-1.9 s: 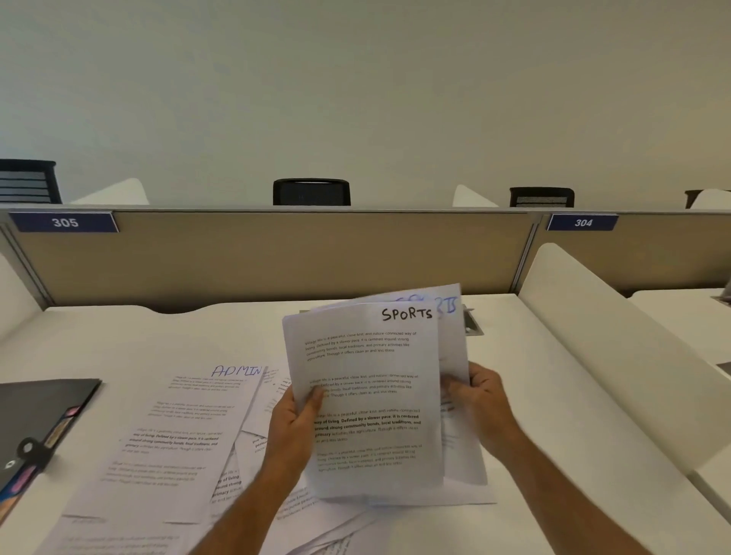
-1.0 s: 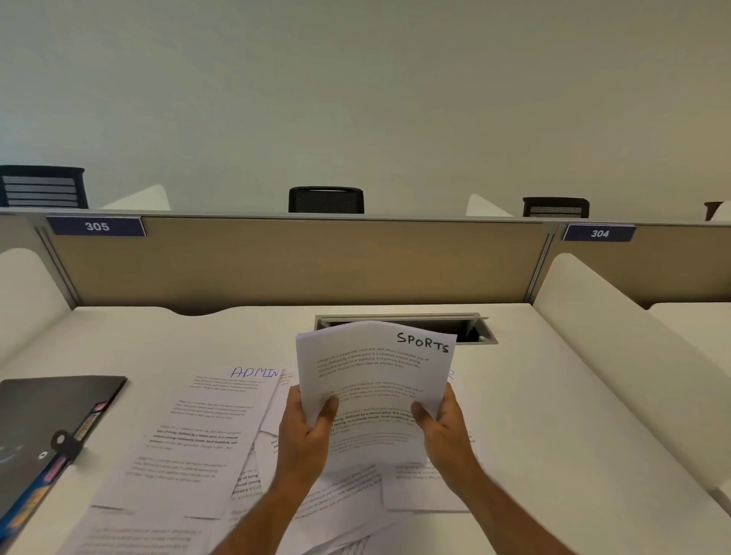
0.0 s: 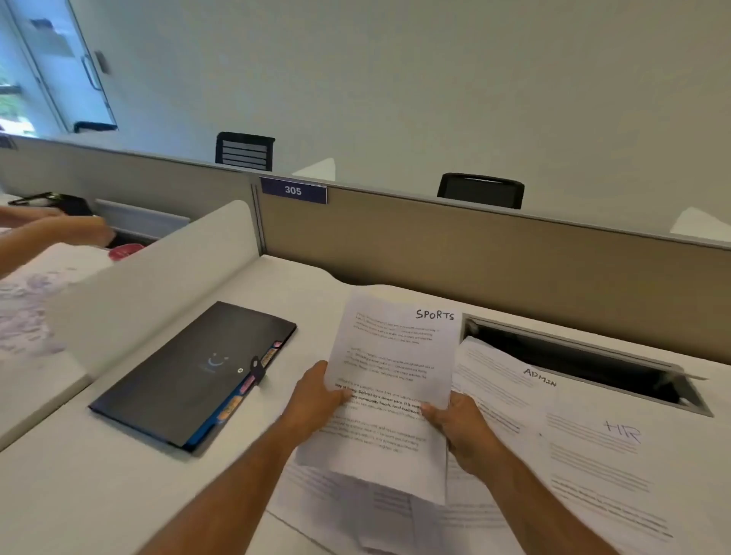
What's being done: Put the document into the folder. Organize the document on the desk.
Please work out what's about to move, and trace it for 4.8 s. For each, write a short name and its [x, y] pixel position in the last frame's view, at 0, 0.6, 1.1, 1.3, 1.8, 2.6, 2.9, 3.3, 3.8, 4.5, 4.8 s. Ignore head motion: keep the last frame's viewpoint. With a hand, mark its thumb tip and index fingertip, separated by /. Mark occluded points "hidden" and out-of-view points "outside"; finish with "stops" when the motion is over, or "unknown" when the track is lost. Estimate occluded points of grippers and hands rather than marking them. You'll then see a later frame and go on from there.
stack of SPORTS papers: [386, 395] [336, 380] [322, 379] [292, 377] [253, 366] [234, 375] [198, 409] [193, 416] hidden hidden hidden
black expanding folder: [196, 372] [196, 371] [191, 369] [183, 368] [171, 363] [182, 357] [196, 363] [195, 365] [202, 370] [210, 366] [210, 366]
sheet with blue ADMIN heading: [326, 498] [326, 498] [326, 498] [326, 498] [326, 498] [326, 498] [326, 498] [326, 498] [326, 498] [350, 405] [352, 403]
sheet with black ADMIN heading: [503, 412] [503, 412] [503, 412] [503, 412] [503, 412] [503, 412] [503, 412] [503, 412] [503, 412] [484, 415] [479, 418]
left hand: [351, 389]/[342, 372] [236, 372]/[217, 363] [205, 360]/[209, 352] [196, 355]/[209, 345] [199, 353]/[214, 349] [212, 353]/[224, 345] [220, 359]/[230, 348] [223, 359]/[233, 349] [235, 390]/[235, 378] [371, 401]/[366, 370] [448, 467]/[433, 448]
right hand: [418, 407]/[415, 392] [366, 388]/[366, 379] [353, 388]/[351, 377] [326, 391]/[323, 378] [290, 374]/[280, 360] [245, 378]/[251, 371] [221, 366]/[214, 367] [216, 363]/[221, 363] [257, 378]/[267, 365] [472, 399]/[497, 385] [498, 425]/[556, 418]

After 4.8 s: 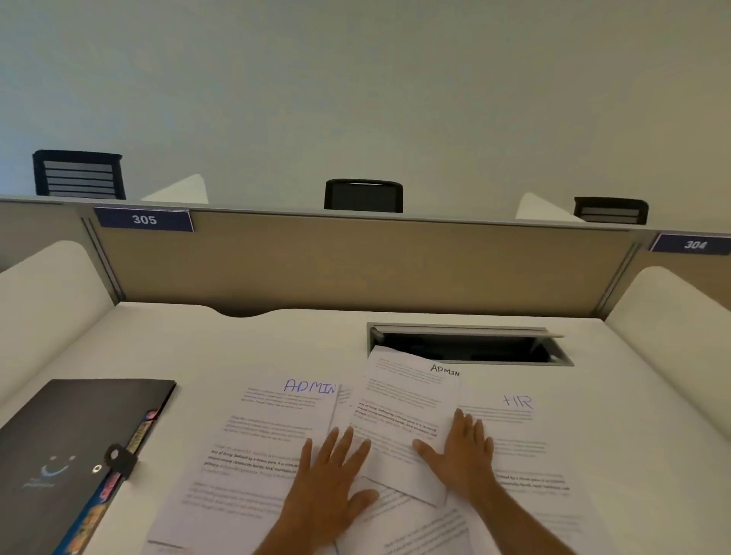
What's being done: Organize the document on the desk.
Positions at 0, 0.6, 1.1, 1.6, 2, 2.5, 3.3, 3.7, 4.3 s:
sheet with blue ADMIN heading: [257, 463] [257, 463] [267, 469] [269, 469] [271, 462] [268, 411] [382, 415] [372, 431] [293, 434]
sheet with black ADMIN heading: [400, 423] [402, 413] [433, 429] [446, 439] [450, 431] [446, 417] [460, 454] hidden hidden
sheet with blue HR heading: [528, 469] [530, 457] outside outside outside outside outside outside [578, 480]
left hand: [375, 504]/[357, 484] [393, 492]/[378, 444] [302, 454]/[280, 425] [237, 497]/[194, 475] [231, 495]/[198, 483] [214, 438]/[214, 445] [336, 459]/[320, 431] [325, 445]/[321, 430] [248, 457]/[242, 447]
right hand: [416, 435]/[464, 409] [427, 413]/[461, 400] [474, 433]/[475, 439] [492, 449]/[488, 452] [492, 444]/[491, 444] [487, 441]/[487, 438] [449, 415]/[433, 422] [423, 421]/[409, 429] [472, 462]/[492, 449]

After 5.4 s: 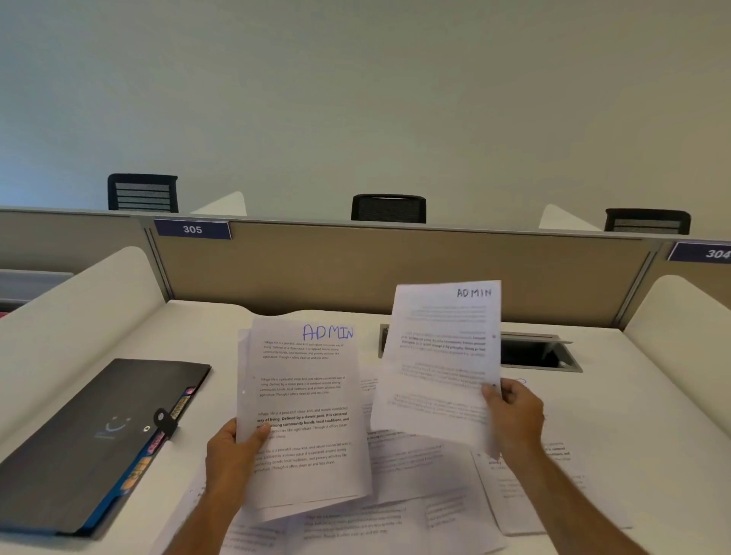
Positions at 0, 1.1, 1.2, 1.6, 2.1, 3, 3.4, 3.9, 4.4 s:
sheet with black ADMIN heading: hidden [323, 402] [327, 393] [354, 392] [363, 405] [301, 411] [306, 412] [315, 417] [319, 419]
sheet with black ADMIN heading: [441, 366] [420, 398] [442, 396] [454, 400] [440, 461] hidden hidden hidden hidden
sheet with black ADMIN heading: hidden hidden hidden hidden hidden hidden hidden [432, 389] [412, 395]
sheet with black HR heading: [397, 373] [397, 373] [397, 373] [397, 373] [397, 373] [397, 373] [454, 454] [544, 388] [544, 388]
sheet with black HR heading: hidden hidden hidden hidden hidden hidden hidden [440, 469] [421, 474]
left hand: [269, 425]/[261, 421] [287, 391]/[302, 398] [274, 386]/[290, 389] [297, 381]/[311, 387] [326, 401]/[321, 390] [270, 407]/[257, 398] [273, 410]/[262, 400] [284, 413]/[272, 402] [288, 414]/[276, 403]
right hand: [484, 386]/[485, 387] [461, 406]/[461, 409] [481, 408]/[482, 410] [472, 405]/[471, 404] [417, 397]/[411, 406] [445, 498]/[467, 453] [460, 502]/[475, 453] [450, 514]/[461, 462] [423, 519]/[425, 468]

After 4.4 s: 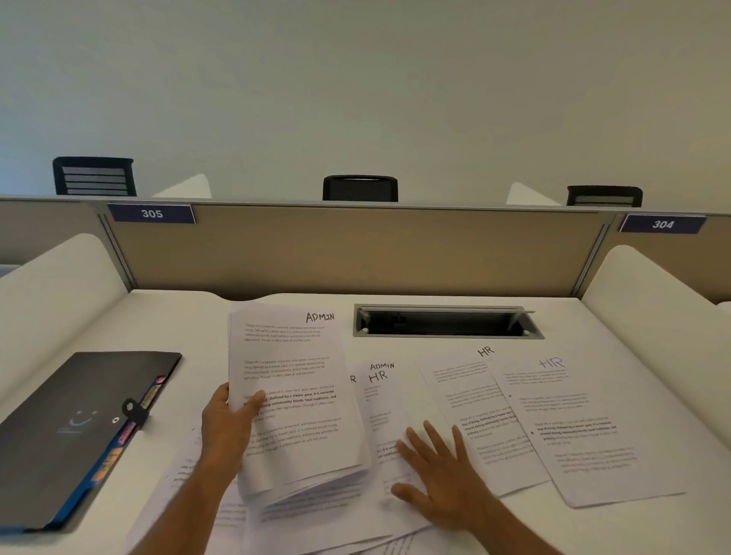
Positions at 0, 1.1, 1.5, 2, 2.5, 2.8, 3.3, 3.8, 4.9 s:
sheet with black ADMIN heading: [295, 397] [294, 390] [303, 391] [311, 387] [309, 387] [317, 392] [327, 397] [325, 397] hidden
sheet with black ADMIN heading: [385, 367] [448, 411] [448, 411] [448, 411] [415, 427] [420, 430] [454, 359] [411, 340] [393, 367]
sheet with black HR heading: [394, 441] [481, 436] [518, 434] [540, 433] stops
sheet with black HR heading: [331, 513] [331, 513] [331, 513] [401, 432] [426, 438] stops
left hand: [262, 395]/[250, 384] [263, 388]/[251, 379] [271, 387]/[261, 378] [278, 385]/[268, 376] [277, 387]/[265, 377] [286, 389]/[274, 379] [296, 392]/[286, 383] [310, 387]/[309, 379] [355, 411]/[338, 388]
right hand: [397, 481]/[400, 435] [509, 435]/[514, 414] [563, 423]/[560, 417] [424, 451]/[439, 442] [413, 432]/[446, 404] [416, 440]/[446, 423] [487, 360]/[487, 360] [455, 342]/[455, 340] [431, 368]/[429, 364]

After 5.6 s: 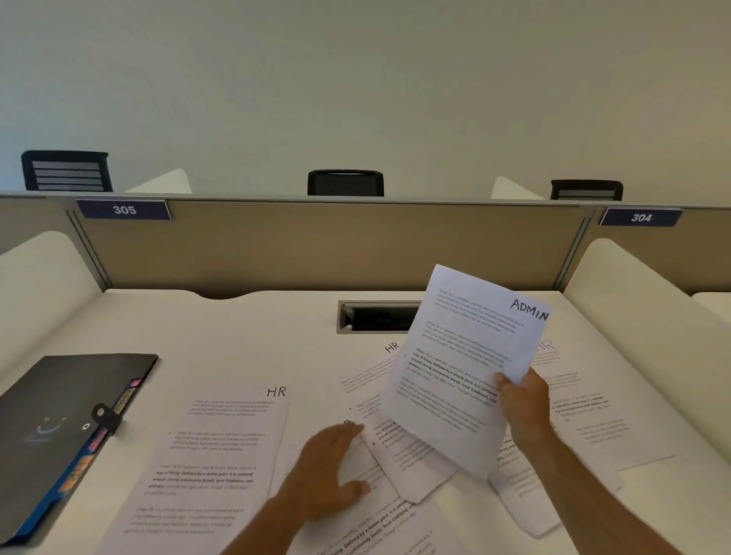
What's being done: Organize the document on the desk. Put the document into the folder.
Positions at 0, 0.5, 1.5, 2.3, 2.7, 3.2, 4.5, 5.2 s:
black expanding folder: [55, 437] [55, 437] [55, 437] [55, 437] [55, 437] [55, 437] outside outside
sheet with black ADMIN heading: [463, 368] [462, 376] [440, 387] hidden hidden hidden hidden hidden
sheet with large ADMIN heading: [371, 513] [360, 503] [365, 401] [370, 361] [368, 366] [354, 362] [145, 392] [138, 395]
left hand: [372, 482]/[357, 417] [330, 472]/[312, 436] [356, 308]/[360, 296] [338, 327]/[317, 314] [340, 363]/[321, 346] [325, 377]/[317, 363] [70, 444]/[63, 411] [58, 446]/[42, 413]
right hand: [496, 376]/[501, 365] [496, 380]/[500, 370] [417, 367]/[410, 362] [420, 354]/[415, 344] [400, 382]/[408, 361] [392, 383]/[391, 372] [223, 402]/[226, 393] [219, 406]/[219, 394]

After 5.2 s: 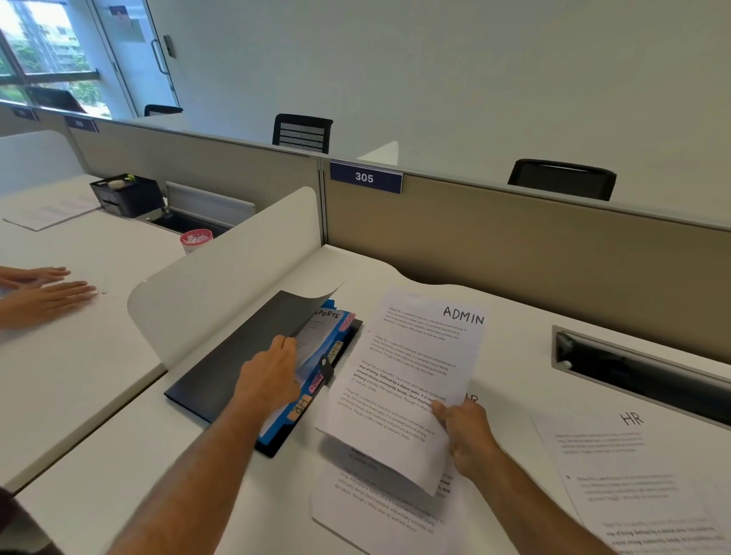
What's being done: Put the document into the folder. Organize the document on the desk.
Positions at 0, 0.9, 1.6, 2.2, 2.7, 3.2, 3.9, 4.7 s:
black expanding folder: [263, 366] [260, 365] [250, 354] [257, 352] [266, 351] [269, 364] stops
sheet with large ADMIN heading: [404, 387] [400, 386] [329, 377] [304, 375] [275, 411] hidden hidden hidden
sheet with black HR heading: [388, 503] [388, 503] [388, 503] [388, 503] [388, 503] [388, 503] [424, 446] [492, 457]
left hand: [297, 382]/[291, 347] [290, 384]/[291, 348] [281, 359]/[284, 355] [292, 361]/[299, 356] [299, 365]/[310, 353] [320, 387]/[315, 375] [430, 464]/[403, 394] [449, 418]/[427, 393]
right hand: [429, 406]/[434, 395] [426, 405]/[428, 393] [367, 387]/[358, 373] [307, 373]/[304, 368] [287, 367]/[282, 366] [324, 386]/[335, 366] [443, 436]/[487, 386] [533, 457]/[540, 422]

